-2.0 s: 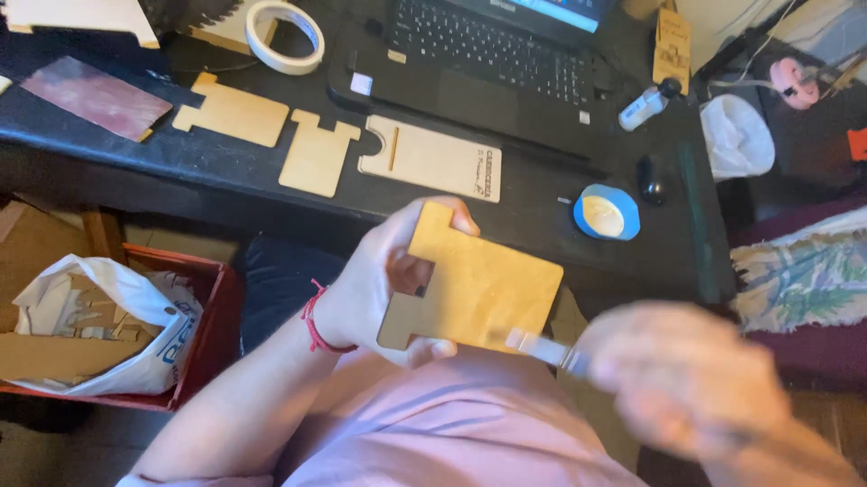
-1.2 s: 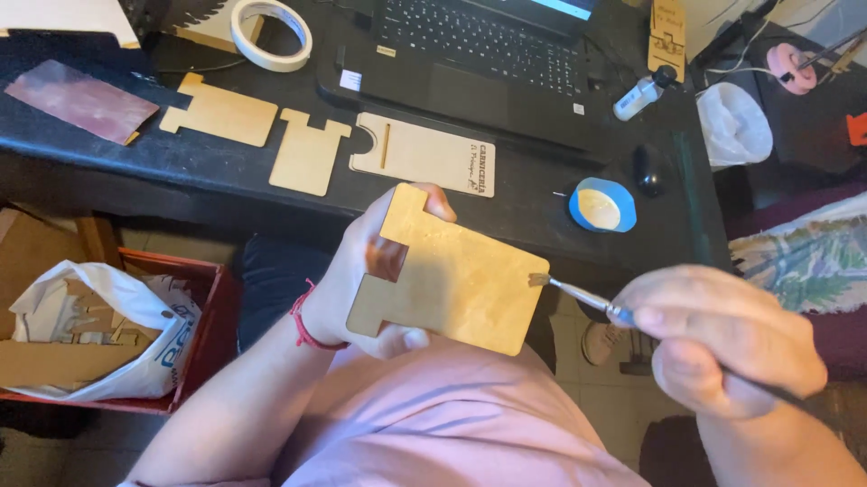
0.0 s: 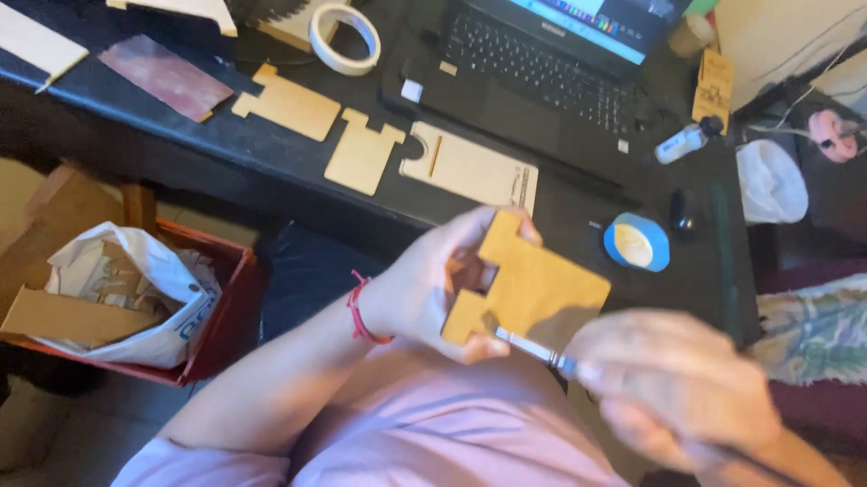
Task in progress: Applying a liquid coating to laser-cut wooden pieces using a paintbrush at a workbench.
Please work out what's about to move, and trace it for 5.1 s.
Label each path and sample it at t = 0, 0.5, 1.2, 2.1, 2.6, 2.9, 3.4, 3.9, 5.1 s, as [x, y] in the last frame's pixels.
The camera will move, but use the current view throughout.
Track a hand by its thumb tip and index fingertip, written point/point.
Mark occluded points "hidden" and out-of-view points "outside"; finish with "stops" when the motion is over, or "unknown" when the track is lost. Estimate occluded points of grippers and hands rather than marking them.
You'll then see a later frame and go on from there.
notched laser-cut wooden piece: [526, 287] [530, 284] [536, 285] [528, 279] [453, 266] [447, 277] [505, 279] [526, 282] [534, 290]
black-handled paintbrush: [643, 409] [649, 390] [656, 365] [663, 372] [748, 257] [717, 248] [752, 288] [670, 303] [666, 321]
left hand: [500, 350]/[528, 247] [505, 336]/[525, 240] [514, 338]/[536, 245] [506, 327]/[523, 232] [446, 302]/[435, 221] [451, 313]/[441, 228] [487, 321]/[476, 228] [506, 327]/[510, 236] [507, 340]/[523, 240]
right hand: [612, 416]/[589, 378] [612, 384]/[584, 357] [620, 355]/[598, 335] [632, 369]/[604, 350] [732, 253]/[722, 250] [696, 246]/[685, 248] [761, 294]/[758, 281] [641, 292]/[639, 289] [633, 316]/[647, 302]

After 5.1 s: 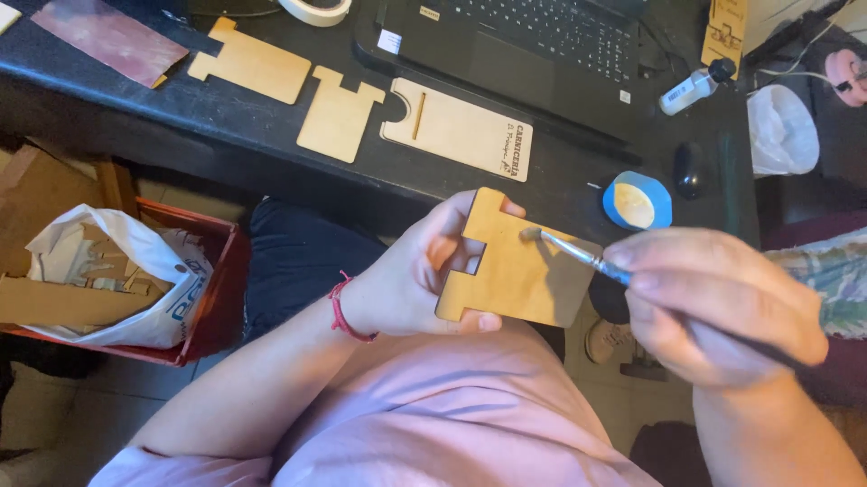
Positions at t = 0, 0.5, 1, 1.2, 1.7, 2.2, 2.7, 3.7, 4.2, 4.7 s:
notched laser-cut wooden piece: [519, 266] [524, 268] [525, 270] [526, 268] [524, 273] [525, 275] [523, 274] [524, 277] [526, 287] [524, 287]
black-handled paintbrush: [664, 298] [658, 362] [654, 322] [658, 353] [753, 313] [695, 324] [657, 414] [682, 313] [701, 302] [696, 308]
left hand: [489, 323]/[507, 211] [497, 328]/[515, 218] [500, 331]/[524, 220] [500, 326]/[520, 218] [488, 328]/[517, 222] [489, 331]/[517, 224] [489, 331]/[512, 223] [488, 336]/[518, 227] [491, 342]/[525, 232] [487, 343]/[523, 235]
right hand: [627, 293]/[643, 277] [615, 376]/[615, 351] [614, 320]/[622, 300] [609, 351]/[606, 320] [728, 316]/[743, 300] [654, 337]/[670, 323] [627, 426]/[627, 397] [644, 319]/[658, 300] [668, 298]/[688, 285] [651, 294]/[667, 287]

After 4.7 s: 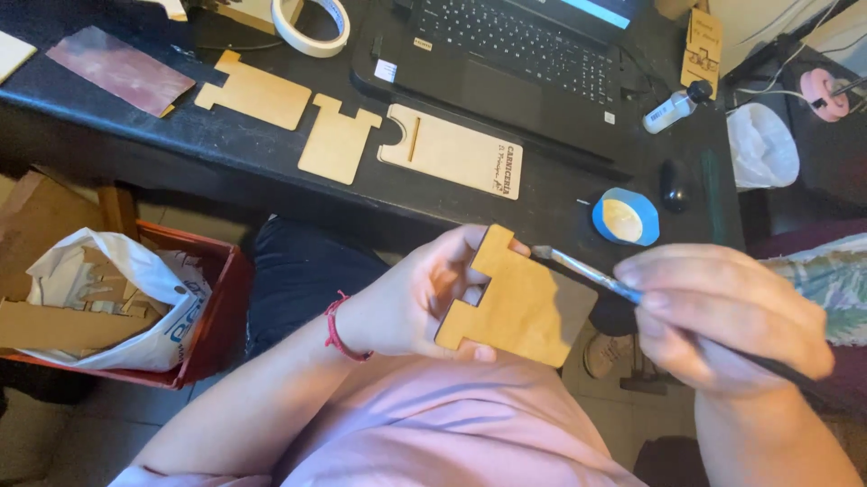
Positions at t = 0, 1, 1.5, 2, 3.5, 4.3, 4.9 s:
notched laser-cut wooden piece: [518, 302] [519, 314] [520, 316] [521, 325] [519, 320] [521, 310] [516, 301]
black-handled paintbrush: [677, 318] [697, 347] [712, 325] [676, 339] [644, 382] [637, 375] [661, 342]
left hand: [484, 355]/[515, 253] [486, 367]/[525, 263] [485, 365]/[523, 262] [483, 371]/[529, 272] [493, 376]/[529, 273] [488, 372]/[524, 270] [487, 362]/[508, 254]
right hand: [636, 306]/[650, 299] [671, 356]/[668, 325] [706, 338]/[702, 312] [657, 348]/[668, 334] [610, 367]/[635, 374] [629, 383]/[635, 369] [657, 341]/[661, 332]

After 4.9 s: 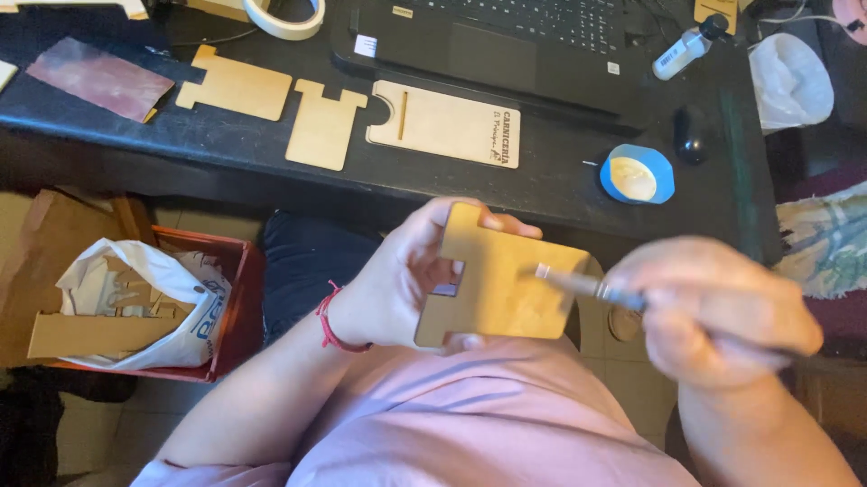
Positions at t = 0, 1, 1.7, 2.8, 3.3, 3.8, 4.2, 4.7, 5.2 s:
notched laser-cut wooden piece: [501, 281] [448, 271] [514, 247] [514, 253] [511, 260] [518, 270] [519, 270] [514, 267] [506, 259]
black-handled paintbrush: [664, 311] [719, 186] [808, 217] [668, 320] [683, 299] [683, 364] [677, 363] [682, 323] [700, 321]
left hand: [474, 346]/[490, 232] [443, 325]/[414, 221] [498, 301]/[479, 196] [490, 317]/[485, 203] [485, 319]/[486, 211] [490, 329]/[497, 218] [493, 329]/[502, 219] [484, 325]/[496, 214] [476, 316]/[489, 203]
right hand: [658, 311]/[664, 300] [696, 180]/[696, 186] [796, 205]/[789, 218] [663, 334]/[666, 319] [667, 300]/[684, 289] [639, 371]/[642, 354] [638, 367]/[644, 354] [666, 329]/[686, 329] [682, 329]/[702, 321]

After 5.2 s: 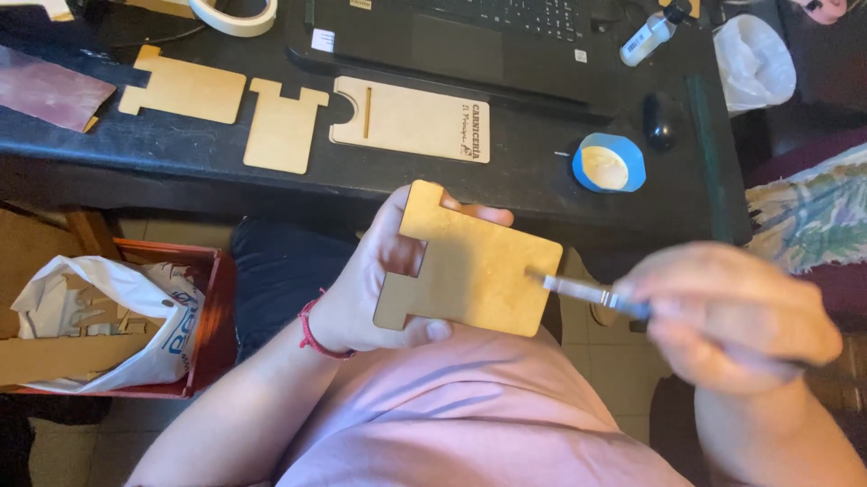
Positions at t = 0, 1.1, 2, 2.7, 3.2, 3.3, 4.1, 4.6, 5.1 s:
black-handled paintbrush: [671, 318] [668, 336] [666, 300] [658, 305] [636, 418] [664, 396] [698, 335] [662, 406] [638, 416]
right hand: [653, 327]/[672, 318] [651, 342]/[667, 337] [646, 286]/[641, 295] [638, 282]/[647, 314] [623, 425]/[606, 393] [654, 398]/[665, 389] [694, 326]/[682, 313] [651, 409]/[650, 382] [626, 423]/[627, 392]

